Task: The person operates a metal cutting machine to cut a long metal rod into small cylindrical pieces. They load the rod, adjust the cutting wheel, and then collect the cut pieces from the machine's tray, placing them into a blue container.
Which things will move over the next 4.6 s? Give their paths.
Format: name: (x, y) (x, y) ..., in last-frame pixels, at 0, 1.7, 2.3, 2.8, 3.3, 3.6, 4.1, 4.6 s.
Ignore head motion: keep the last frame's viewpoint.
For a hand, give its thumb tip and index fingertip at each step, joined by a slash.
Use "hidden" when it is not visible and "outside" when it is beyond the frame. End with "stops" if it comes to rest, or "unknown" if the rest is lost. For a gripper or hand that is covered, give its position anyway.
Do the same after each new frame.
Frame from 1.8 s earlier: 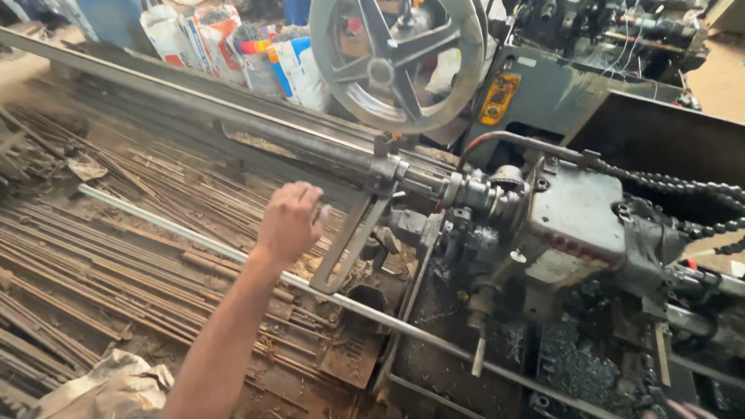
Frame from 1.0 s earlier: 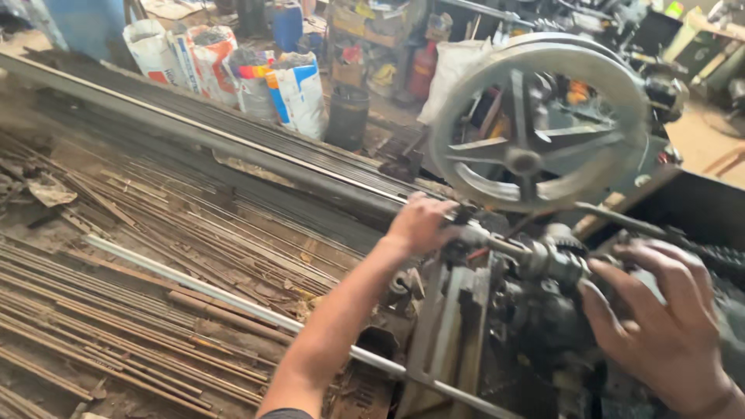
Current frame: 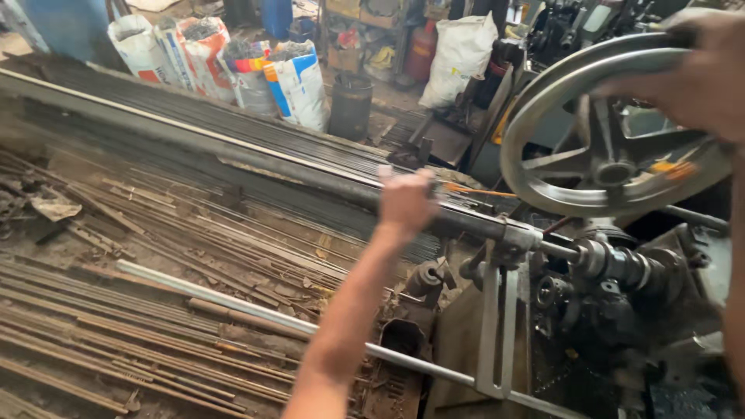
large spoked metal wheel: (615, 145) (599, 163) (582, 161) (603, 164) (596, 157) (573, 158) (594, 157) (597, 151)
push rod slider with orange cord: (433, 186) (301, 166) stops
left hand: (436, 194)/(426, 186) (299, 279)/(293, 277) (484, 233)/(479, 241) (349, 271)/(346, 273) (274, 268)/(260, 267) (454, 162)/(459, 149) (687, 79)/(632, 73) (677, 203)/(675, 174)
right hand: (593, 111)/(642, 79) (675, 128)/(705, 117) (585, 214)/(553, 191) (466, 149)/(466, 121) (668, 132)/(693, 116) (628, 196)/(603, 184) outside (582, 106)/(591, 43)

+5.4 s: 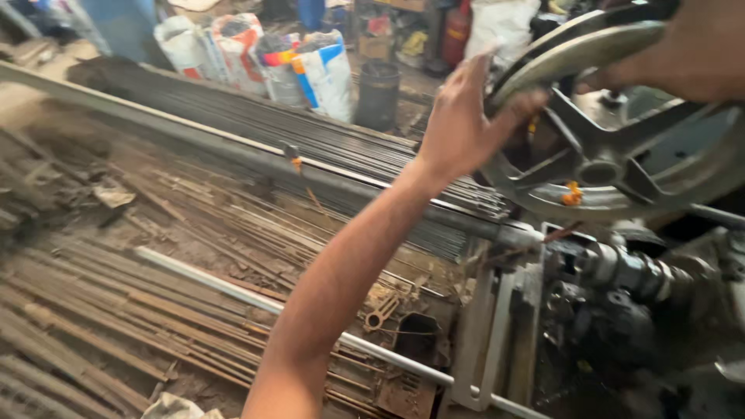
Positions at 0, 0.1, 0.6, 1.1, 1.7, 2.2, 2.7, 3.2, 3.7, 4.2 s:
grey feed tube with slotted bracket: (279, 166) (279, 166) (279, 166) (279, 166) (279, 166) (279, 166) (279, 166) (357, 191) (359, 189) (379, 193)
left hand: (549, 95)/(504, 44) (550, 82)/(533, 68) (528, 87)/(524, 89) outside (662, 91)/(667, 98) (653, 64)/(662, 59) (462, 126)/(460, 116) (479, 222)/(474, 201) (496, 217)/(478, 191) (496, 213)/(483, 197)
right hand: (576, 92)/(593, 39) (586, 89)/(603, 45) outside/(738, 78) outside outside outside (656, 222)/(671, 205) (505, 291)/(506, 257) (505, 286)/(509, 269) (497, 280)/(504, 264)

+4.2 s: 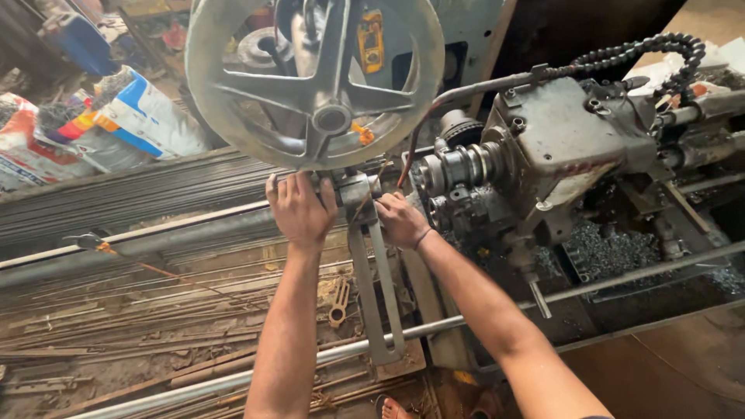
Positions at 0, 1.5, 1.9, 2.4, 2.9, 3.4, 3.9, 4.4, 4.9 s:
long silver metal rod: (431, 328) (431, 328) (431, 328) (462, 319) (515, 342) (605, 382) (725, 360) outside outside
grey feed tube with slotted bracket: (169, 239) (421, 323) stops
left hand: (326, 178)/(309, 170) (322, 317)/(311, 324) (457, 355)/(440, 347) (409, 315)/(395, 332) (418, 353)/(402, 357) outside outside/(726, 360) outside outside
right hand: (378, 227)/(374, 211) (697, 342)/(688, 331) outside (729, 245)/(704, 244) outside outside outside unknown

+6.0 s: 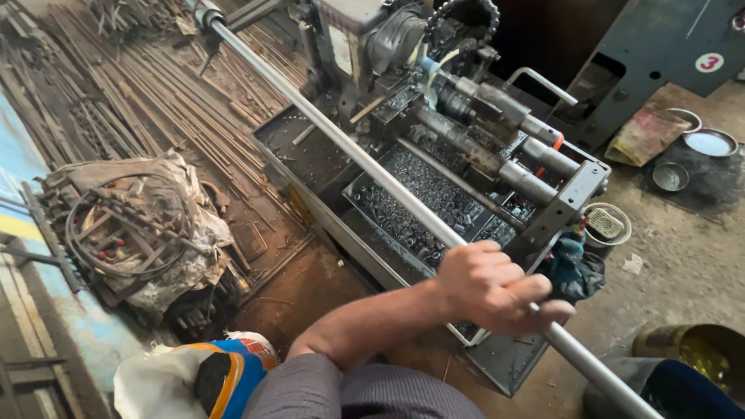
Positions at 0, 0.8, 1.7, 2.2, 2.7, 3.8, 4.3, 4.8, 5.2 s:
long silver metal rod: (431, 223) (366, 186) (260, 77) (250, 72) (266, 80) (254, 62) (255, 63) (243, 59) (244, 59)
grey feed tube with slotted bracket: (203, 12) (203, 12) (203, 12) (203, 12) (203, 12) (203, 12) outside outside outside
left hand: (571, 312)/(519, 299) (326, 198)/(315, 185) (307, 206)/(300, 193) (351, 203)/(354, 182) (331, 155)/(343, 141) (254, 67)/(261, 52) (246, 44)/(250, 47) (240, 49)/(243, 33) (235, 56)/(239, 42)
right hand: (718, 399)/(700, 373) (628, 395)/(628, 373) (374, 282)/(377, 280) (400, 307)/(404, 303) (419, 289)/(424, 288) (402, 309)/(411, 305) (346, 286)/(354, 286) (339, 267)/(344, 262) (288, 195)/(293, 189)

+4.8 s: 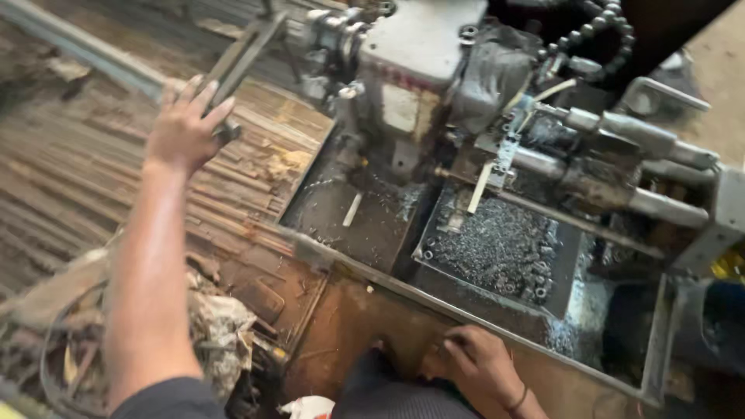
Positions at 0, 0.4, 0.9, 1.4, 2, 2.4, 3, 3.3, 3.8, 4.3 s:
long silver metal rod: (231, 132) (237, 134) (283, 69) (300, 31) (296, 29) (292, 26) (280, 25) stops
grey feed tube with slotted bracket: (87, 52) (68, 38) outside outside outside outside (195, 9) (195, 9) (195, 9) hidden
left hand: (231, 126)/(228, 103) (229, 137)/(229, 117) (278, 84)/(277, 35) (299, 48)/outside (299, 49)/outside (293, 45)/outside (176, 10)/(174, 9) (168, 35)/(169, 38) (237, 46)/(244, 52) (257, 128)/(245, 130)
right hand: (452, 349)/(453, 339) (366, 291)/(368, 281) (279, 240)/(280, 231) (257, 152)/(261, 153) (294, 43)/(286, 43) (276, 14)/(272, 25) (400, 268)/(407, 268) (499, 303)/(507, 308) (499, 300)/(509, 304) (538, 310)/(546, 309)

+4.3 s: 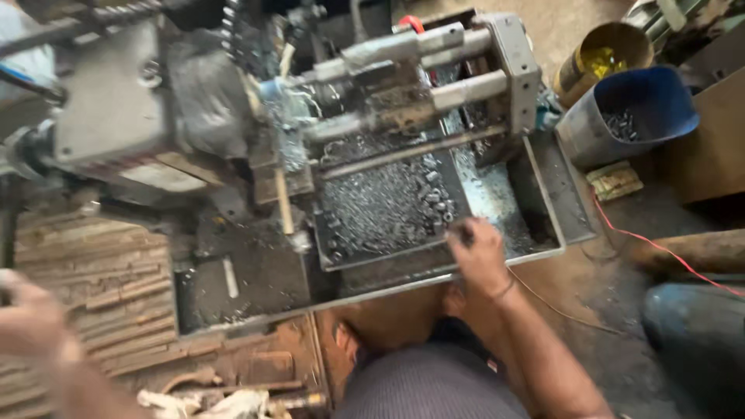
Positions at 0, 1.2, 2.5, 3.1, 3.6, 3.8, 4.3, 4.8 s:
handful of small cut metal cylinders: hidden (426, 193) (423, 197) (425, 197) (436, 205) (437, 205) (575, 185) (647, 115)
left hand: (60, 279)/(49, 290) (340, 241)/(337, 242) (331, 215)/(323, 213) (318, 212)/(320, 216) (322, 209)/(323, 213) (323, 208)/(324, 213) (335, 230)/(323, 227) (367, 228)/(362, 231)
right hand: (445, 237)/(452, 230) (436, 231)/(420, 201) (420, 233)/(411, 215) (411, 211)/(402, 196) (434, 179)/(413, 189) (438, 190)/(415, 194) (600, 154)/(579, 166) outside

